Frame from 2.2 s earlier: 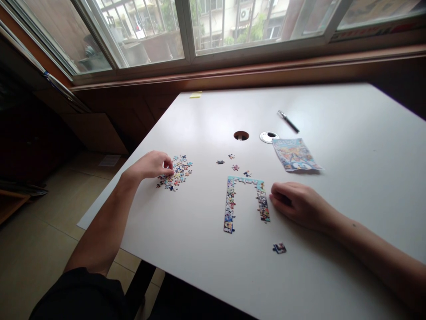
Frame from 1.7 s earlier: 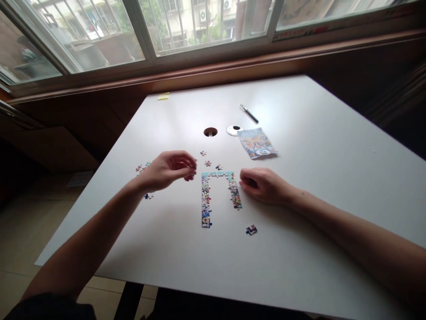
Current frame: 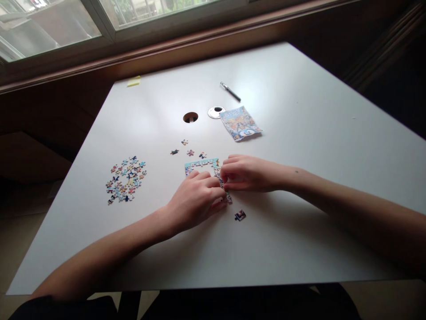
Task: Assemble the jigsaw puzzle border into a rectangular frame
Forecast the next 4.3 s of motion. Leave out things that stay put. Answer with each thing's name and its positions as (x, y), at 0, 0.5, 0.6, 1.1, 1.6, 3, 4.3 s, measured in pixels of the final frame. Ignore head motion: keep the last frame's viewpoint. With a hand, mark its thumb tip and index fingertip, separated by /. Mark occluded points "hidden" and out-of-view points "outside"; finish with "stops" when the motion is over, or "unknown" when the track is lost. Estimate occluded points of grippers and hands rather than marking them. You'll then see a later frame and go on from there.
pink patterned jigsaw piece: (190, 153) (190, 153) (190, 153) (190, 153) (190, 153) (188, 154) (220, 176)
left hand: (226, 201)/(222, 200) (224, 200)/(222, 199) (224, 200)/(222, 198) (224, 200)/(222, 201) (224, 203)/(217, 207) (186, 154)/(189, 154) (221, 184)/(220, 179)
right hand: (226, 185)/(230, 185) (226, 186)/(229, 186) (226, 186)/(229, 186) (225, 186)/(233, 186) (226, 186)/(230, 187) (229, 174)/(234, 179) (225, 179)/(221, 176)

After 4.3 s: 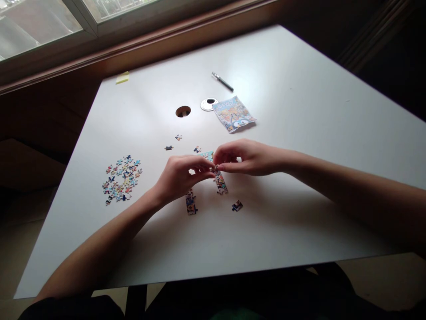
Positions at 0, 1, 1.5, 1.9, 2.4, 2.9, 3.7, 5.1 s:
pink patterned jigsaw piece: (216, 168) (215, 165) (214, 169) (219, 190) (223, 197) (224, 197) hidden hidden
dark jigsaw corner section: (237, 206) (237, 206) (237, 206) (237, 206) (237, 206) (237, 206) (238, 205) (227, 203)
left hand: (217, 176)/(215, 171) (213, 169)/(213, 166) (209, 175)/(211, 171) (216, 190)/(218, 189) (219, 198)/(221, 198) (220, 199)/(222, 198) (228, 214)/(232, 212) (225, 205)/(222, 203)

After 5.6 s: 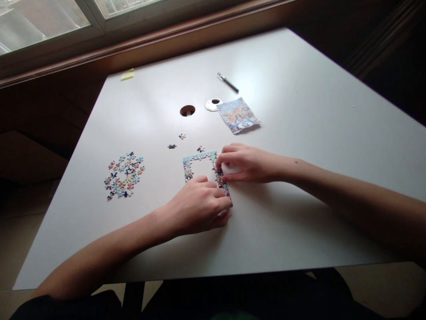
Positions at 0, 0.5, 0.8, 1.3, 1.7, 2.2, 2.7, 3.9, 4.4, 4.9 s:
navy and white jigsaw piece: (200, 148) (200, 148) (200, 148) (200, 148) (200, 148) (192, 150) (194, 152) (220, 204) stops
left hand: (228, 212)/(223, 209) (179, 151)/(181, 154) (170, 148)/(174, 144) (173, 148)/(173, 148) (185, 150)/(196, 149) (187, 150)/(194, 150) (191, 153)/(193, 154) (219, 204)/(212, 205) stops
right hand: (225, 179)/(219, 174) (224, 179)/(219, 174) (223, 170)/(222, 169) (225, 170)/(224, 167) (224, 170)/(223, 168) (225, 171)/(223, 167) (225, 171)/(223, 167) (231, 199)/(242, 196) stops

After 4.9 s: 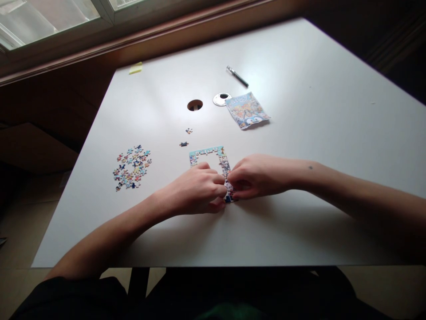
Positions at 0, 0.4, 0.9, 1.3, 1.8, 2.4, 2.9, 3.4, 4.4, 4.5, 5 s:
dark jigsaw corner section: (230, 198) hidden hidden hidden hidden hidden (231, 190) (230, 183) stops
navy and white jigsaw piece: (226, 199) (226, 197) (226, 193) (227, 193) (227, 195) (226, 197) (225, 193) (222, 185) stops
pale patterned jigsaw piece: (188, 131) (188, 131) (188, 131) (188, 131) (188, 131) (188, 131) (188, 131) (188, 131) (199, 167) (199, 168) (203, 178)
left hand: (224, 198)/(218, 200) (224, 197)/(218, 198) (224, 193)/(219, 193) (225, 192)/(218, 195) (226, 194)/(222, 195) (218, 197)/(215, 190) (199, 191)/(196, 154) (183, 141)/(188, 133) (199, 170)/(198, 168) (198, 169)/(197, 167) (192, 173)/(194, 172)
right hand: (236, 195)/(246, 190) (236, 193)/(246, 190) (234, 189)/(245, 187) (234, 188)/(245, 185) (234, 189)/(245, 187) (235, 190)/(241, 188) (226, 183)/(213, 153) (226, 177)/(216, 148) (206, 169)/(206, 165) (203, 168)/(203, 168) (209, 179)/(208, 178)

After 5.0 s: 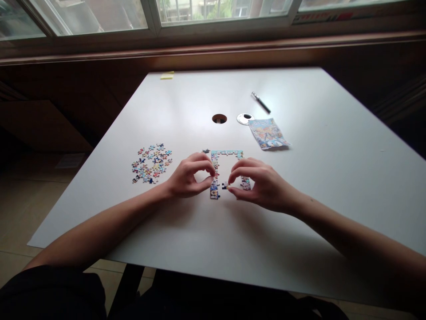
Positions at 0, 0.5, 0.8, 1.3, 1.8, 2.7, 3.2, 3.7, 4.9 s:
pale patterned jigsaw piece: (224, 186) (221, 196) (220, 197) (221, 196) (221, 196) (221, 196) (221, 196) (221, 196) hidden
dark blue jigsaw piece: (206, 151) (206, 151) (206, 151) (206, 151) (206, 151) (204, 153) (204, 157) (205, 156) (238, 195)
left hand: (216, 179)/(217, 178) (214, 197)/(215, 197) (214, 197)/(215, 197) (214, 197)/(215, 197) (214, 196)/(215, 197) (203, 152)/(205, 152) (201, 153)/(204, 152) (204, 155)/(205, 157) (236, 197)/(240, 201)
right hand: (231, 188)/(230, 187) (228, 196)/(227, 195) (227, 197)/(227, 196) (228, 197)/(225, 199) (232, 192)/(227, 197) (248, 155)/(246, 160) (249, 158)/(246, 162) (248, 159)/(245, 162) (246, 176)/(249, 177)

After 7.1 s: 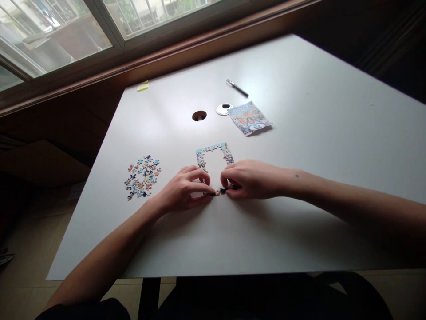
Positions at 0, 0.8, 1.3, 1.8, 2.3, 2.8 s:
left hand: (210, 195)/(216, 194) (210, 196)/(219, 194) (211, 191)/(214, 181) (212, 193)/(206, 160) stops
right hand: (232, 191)/(228, 191) (233, 186)/(231, 186) (235, 181)/(241, 181) (235, 190)/(216, 152) (238, 187)/(222, 150) (238, 191)/(222, 150)

